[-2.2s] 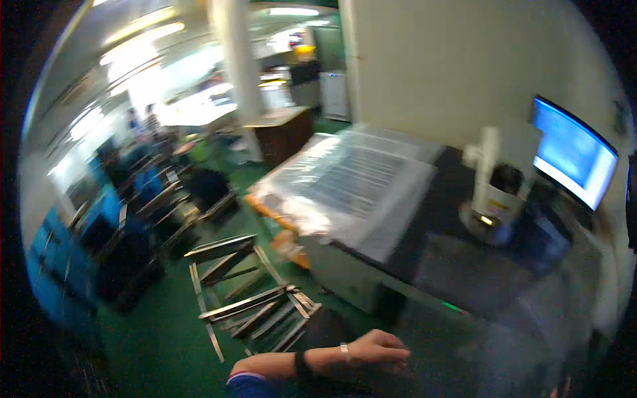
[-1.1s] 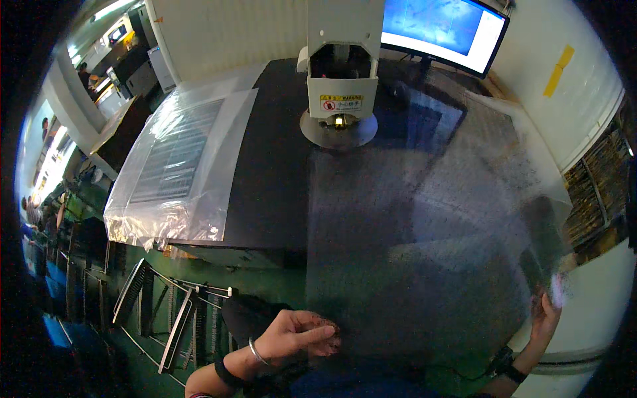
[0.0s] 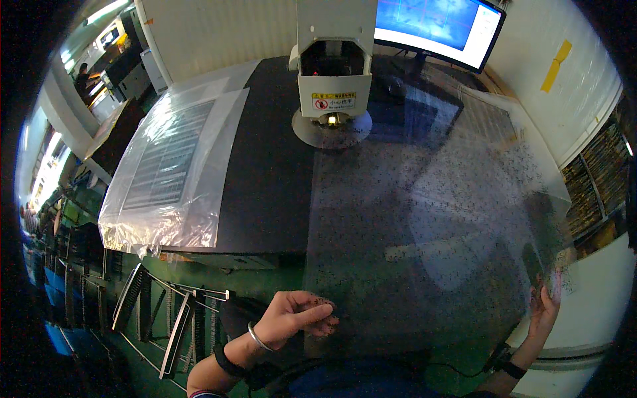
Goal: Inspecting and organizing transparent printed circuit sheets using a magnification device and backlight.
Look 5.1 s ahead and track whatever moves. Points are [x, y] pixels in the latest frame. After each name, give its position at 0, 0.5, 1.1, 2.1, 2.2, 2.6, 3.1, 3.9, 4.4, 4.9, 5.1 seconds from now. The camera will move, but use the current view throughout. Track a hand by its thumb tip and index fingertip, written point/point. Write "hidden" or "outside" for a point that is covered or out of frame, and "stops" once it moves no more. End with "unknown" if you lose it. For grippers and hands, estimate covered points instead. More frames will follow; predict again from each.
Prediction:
transparent printed circuit film sheet: [430, 223] [431, 223] [429, 222] [430, 223] [432, 223] [434, 224] [435, 225] [465, 237] [442, 197] [440, 192] [437, 193]
left hand: [329, 309]/[331, 310] [328, 308]/[331, 310] [327, 307]/[331, 308] [327, 305]/[329, 306] [326, 305]/[330, 305] [325, 304]/[329, 304] [324, 304]/[329, 304] [326, 269]/[328, 262] [270, 306]/[271, 287] [257, 323]/[260, 303] [255, 324]/[256, 305]
right hand: [545, 287]/[555, 271] [545, 286]/[556, 270] [544, 286]/[555, 269] [544, 285]/[555, 267] [544, 285]/[556, 268] [545, 285]/[556, 269] [545, 284]/[556, 267] [541, 296]/[549, 282] [534, 274]/[543, 260] [534, 270]/[548, 255] [533, 270]/[548, 254]

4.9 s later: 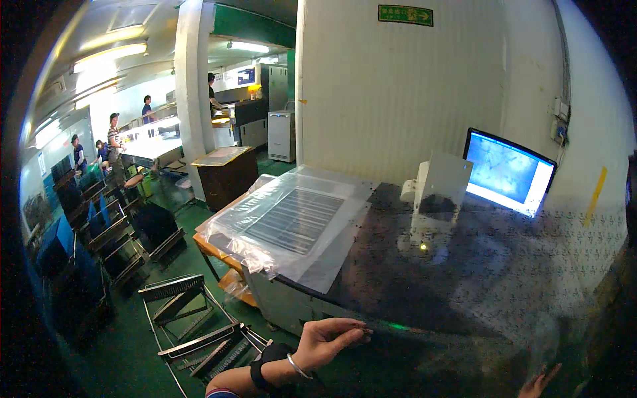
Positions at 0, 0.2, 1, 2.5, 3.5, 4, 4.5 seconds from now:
transparent printed circuit film sheet: [478, 294] [476, 293] [412, 255] [288, 230] stops
left hand: [357, 334]/[363, 324] [355, 334]/[360, 325] [303, 314]/[306, 303] [328, 313]/[328, 316] [341, 276]/[329, 257] [341, 275]/[330, 256] unknown
right hand: [542, 375]/[557, 364] [541, 375]/[557, 362] [539, 331]/[549, 319] [356, 305]/[355, 288] [446, 391]/outside outside outside

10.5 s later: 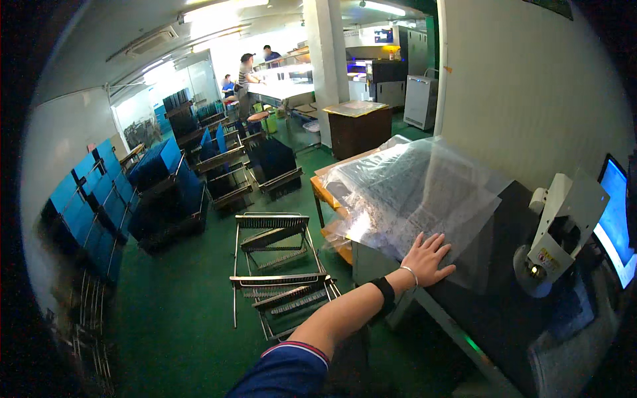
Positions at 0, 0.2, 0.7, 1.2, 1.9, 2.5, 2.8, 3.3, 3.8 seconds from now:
transparent printed circuit film sheet: [412, 201] [412, 201] [412, 201] [412, 201] [424, 213] [420, 270] [404, 277] [416, 301] [409, 306]
left hand: [452, 267]/[448, 244] [453, 268]/[448, 243] [452, 266]/[449, 243] [449, 263]/[451, 239] [337, 216]/[343, 223] [369, 349]/[371, 352] [358, 315]/[367, 317] [316, 274]/[317, 263] [304, 271]/[314, 269]
right hand: outside outside outside outside outside/[461, 396] [411, 347]/[406, 335] [422, 372]/[421, 358] outside outside

